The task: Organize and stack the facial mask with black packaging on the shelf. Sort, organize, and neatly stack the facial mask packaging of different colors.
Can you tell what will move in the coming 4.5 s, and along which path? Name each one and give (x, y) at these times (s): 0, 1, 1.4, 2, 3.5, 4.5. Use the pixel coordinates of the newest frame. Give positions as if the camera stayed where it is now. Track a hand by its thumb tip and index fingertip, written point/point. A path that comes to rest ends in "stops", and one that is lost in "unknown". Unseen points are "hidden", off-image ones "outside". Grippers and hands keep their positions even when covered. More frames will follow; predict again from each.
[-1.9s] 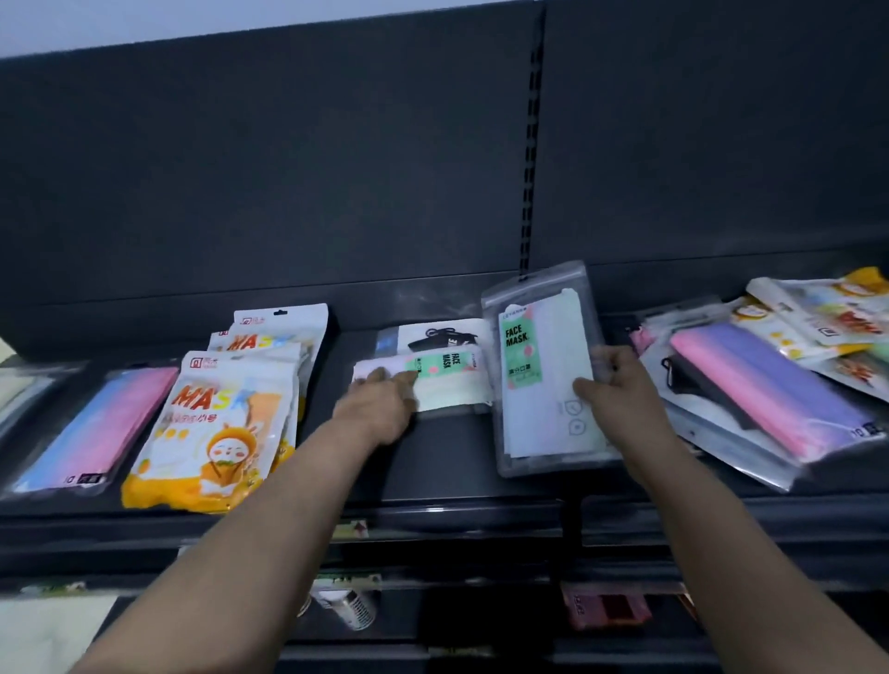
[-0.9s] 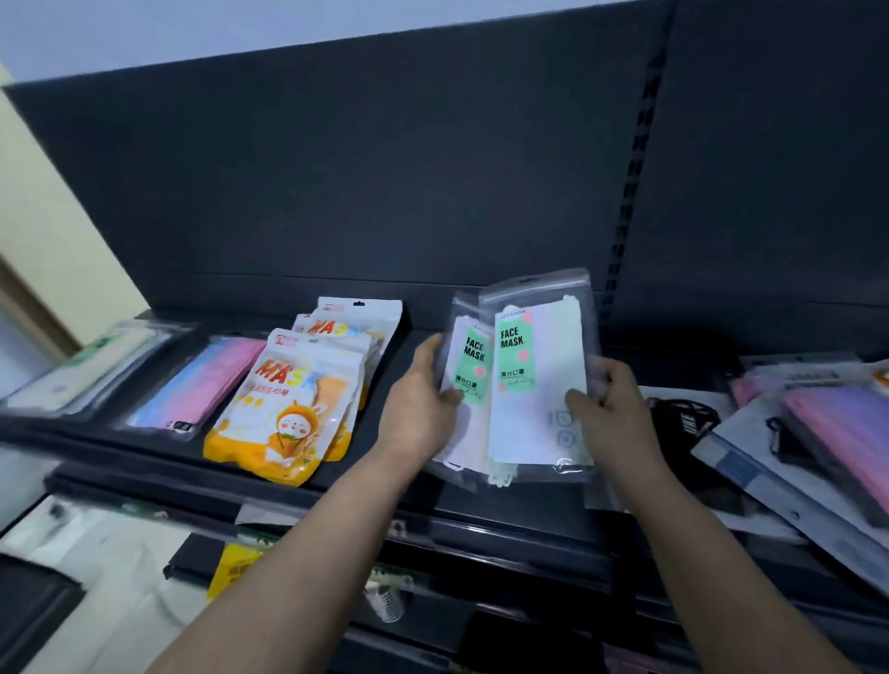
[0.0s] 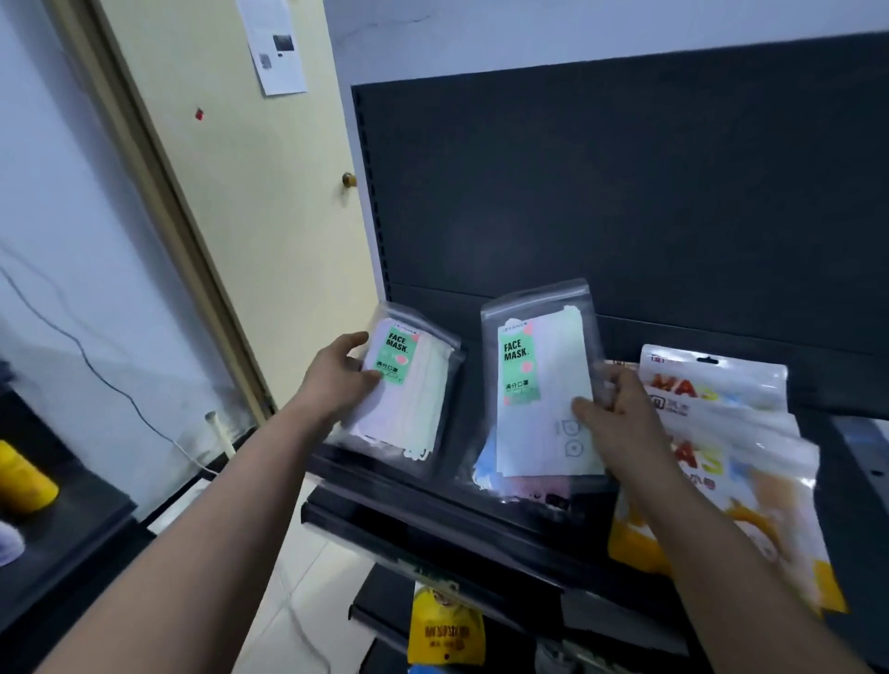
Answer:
white face mask pack with green label: (543, 389) (442, 379) (376, 388) (447, 387) hidden hidden
white face mask pack with green label: (403, 389) (375, 398) hidden hidden hidden hidden
left hand: (375, 374)/(364, 337) (346, 394)/(348, 363) (334, 353)/(348, 330) (742, 414)/(752, 402) outside outside
right hand: (575, 395)/(586, 370) (484, 385)/(493, 363) (422, 396)/(440, 357) outside outside outside

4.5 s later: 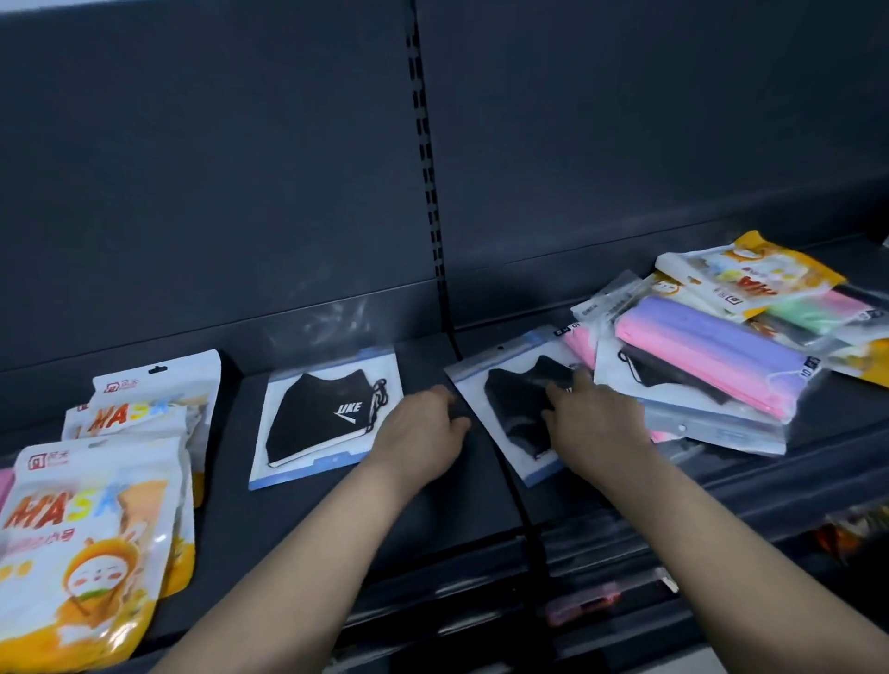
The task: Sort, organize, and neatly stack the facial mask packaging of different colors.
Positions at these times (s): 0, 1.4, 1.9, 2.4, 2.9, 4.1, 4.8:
black mask in white-blue pack: (525, 403) (362, 429) (340, 440) stops
black mask in white-blue pack: (681, 392) (681, 392) (681, 392) (681, 392) (642, 383) (609, 395) (508, 380)
pink-purple mask pack: (715, 356) (715, 356) (699, 343) (634, 376) (572, 357) (514, 358) (335, 385)
left hand: (462, 413)/(452, 397) (370, 424)/(366, 407) (568, 371)/(567, 361) (625, 342)/(586, 345) (603, 362)/(538, 345) (538, 355)/(482, 352) (359, 379)/(283, 378)
right hand: (548, 404)/(556, 389) (559, 404)/(536, 391) (689, 379)/(692, 349) (705, 381)/(679, 354) (704, 375)/(672, 364) (659, 368)/(661, 323) (584, 357)/(561, 323)

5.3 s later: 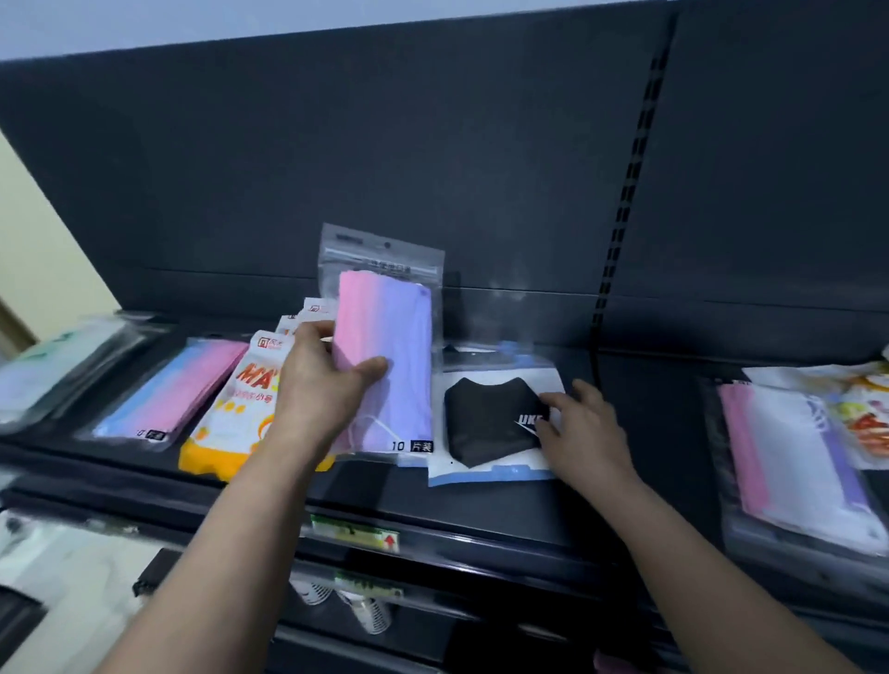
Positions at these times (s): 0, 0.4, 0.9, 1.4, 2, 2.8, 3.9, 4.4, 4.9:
pink-purple mask pack: (383, 354) (545, 384) (670, 403) (688, 385) (654, 402) (499, 441) (112, 387) (162, 378) hidden
pink, white and purple mask pack: (795, 466) (797, 455) (788, 471) (767, 463) (754, 487) (644, 436) (233, 341) (215, 326) (96, 359)
left hand: (388, 355)/(343, 330) (528, 377)/(508, 354) (653, 392)/(617, 363) (668, 373)/(623, 352) (638, 389)/(591, 364) (480, 425)/(437, 414) (96, 375)/(62, 346) (143, 375)/(151, 356) (59, 331)/(70, 320)
right hand: (540, 418)/(541, 394) (728, 467)/(714, 439) (811, 485)/(864, 455) (865, 522)/(771, 458) (781, 468)/(759, 436) (695, 425)/(669, 374) (290, 337)/(287, 299) (278, 325)/(277, 292) (175, 359)/(171, 348)

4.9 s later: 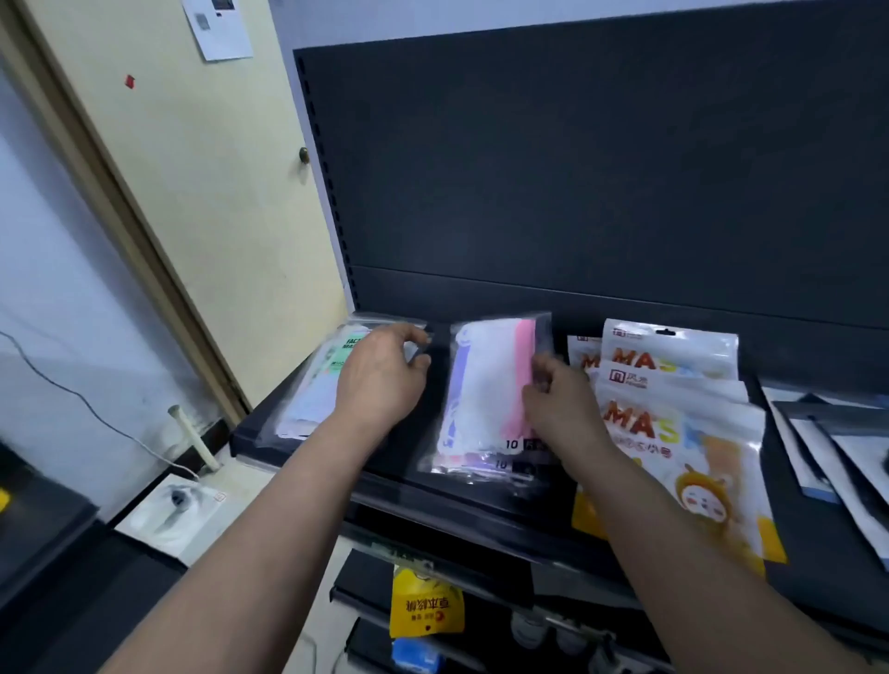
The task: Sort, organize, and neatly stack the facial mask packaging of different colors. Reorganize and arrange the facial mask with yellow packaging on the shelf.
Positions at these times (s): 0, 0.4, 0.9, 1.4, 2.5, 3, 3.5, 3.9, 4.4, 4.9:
pink, white and purple mask pack: (489, 389) (497, 408) stops
left hand: (422, 348)/(422, 334) (514, 370)/(521, 353) outside outside outside outside outside outside outside outside
right hand: (532, 389)/(516, 374) (588, 443)/(575, 418) outside unknown

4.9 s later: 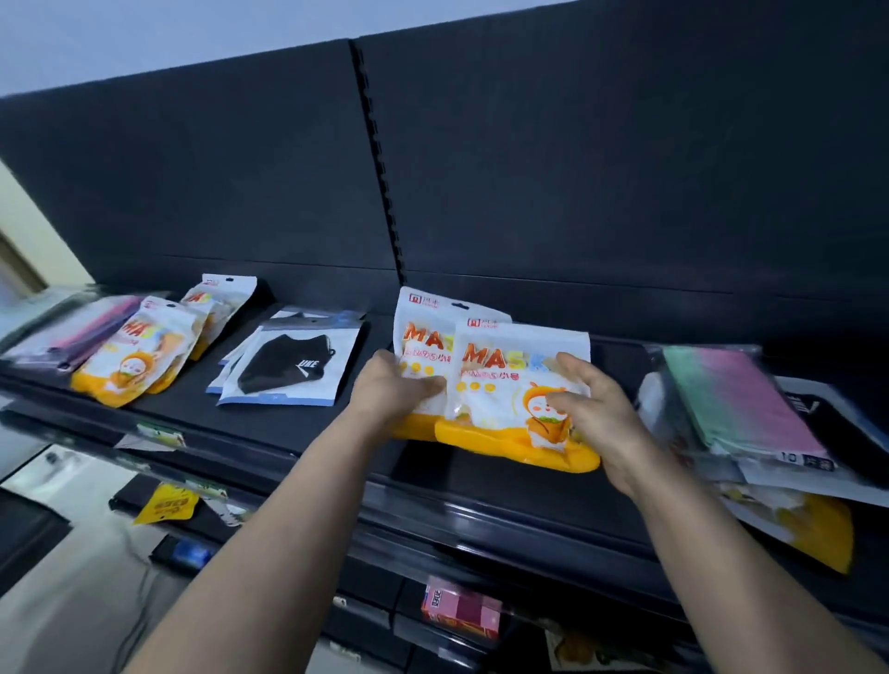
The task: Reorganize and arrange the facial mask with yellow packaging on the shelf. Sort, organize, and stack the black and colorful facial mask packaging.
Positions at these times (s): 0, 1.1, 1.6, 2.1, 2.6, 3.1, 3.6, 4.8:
black mask in white-blue pack: (289, 361) (289, 361) (289, 361) (289, 361) (289, 361) (289, 361) (340, 372) (359, 373)
yellow cartoon mask pack: (521, 393) (320, 346) (348, 338) (349, 323) (273, 326) (212, 359) (209, 372) (209, 372)
yellow cartoon mask pack: (433, 354) (225, 342) (301, 336) (293, 315) (249, 340) (275, 308) (284, 318) (284, 318)
green-pink mask pack: (739, 404) (739, 404) (739, 404) (739, 404) (739, 404) (739, 404) (739, 404) (722, 389)
left hand: (445, 379)/(412, 369) (170, 333)/(162, 338) (262, 321)/(256, 332) (248, 307)/(233, 318) (180, 320)/(200, 307) (172, 314)/(190, 302) (290, 356)/(313, 348) (705, 386)/(676, 362)
right hand: (552, 397)/(556, 353) (320, 349)/(335, 320) (359, 329)/(364, 302) (353, 322)/(360, 294) (274, 323)/(285, 293) (205, 352)/(235, 321) (308, 394)/(335, 367) (754, 445)/(777, 421)

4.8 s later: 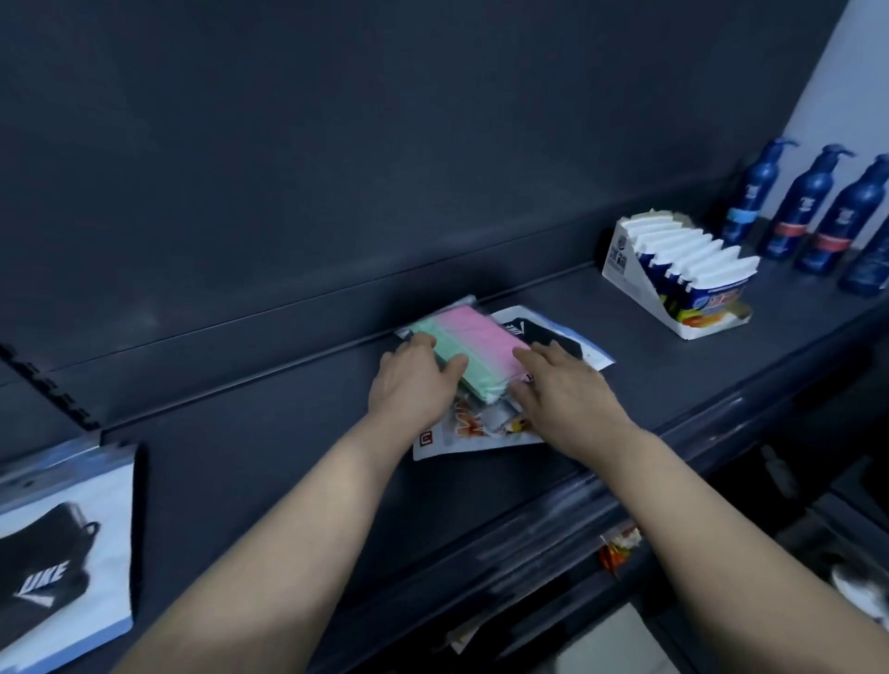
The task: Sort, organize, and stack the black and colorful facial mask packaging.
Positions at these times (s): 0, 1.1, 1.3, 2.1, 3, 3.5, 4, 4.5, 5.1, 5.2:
green-pink mask pack: (472, 347) (387, 402) (387, 402) (387, 402) (387, 402) (387, 402) (387, 402) (384, 406) (416, 371) (409, 369)
black mask in white-blue pack: (549, 341) (535, 367) (539, 365) (283, 430) (49, 579) (117, 584) (101, 557) stops
yellow cartoon mask pack: (472, 428) (472, 428) (472, 428) (472, 428) (472, 428) (472, 428) (517, 407) (499, 414) (505, 419) (508, 416)
left hand: (460, 351)/(429, 339) (490, 366)/(435, 364) (507, 381)/(474, 360) (235, 463)/(209, 467) outside (63, 532)/(1, 527) (321, 416)/(294, 400) (411, 417)/(362, 426) (418, 370)/(362, 364) (411, 372)/(350, 365)
right hand: (512, 382)/(514, 353) (547, 387)/(529, 360) (548, 384)/(531, 358) (344, 387)/(341, 369) (74, 576)/(131, 471) (141, 557)/(175, 475) (429, 443)/(399, 401) (497, 407)/(486, 382) (497, 421)/(509, 358) (496, 416)/(522, 376)

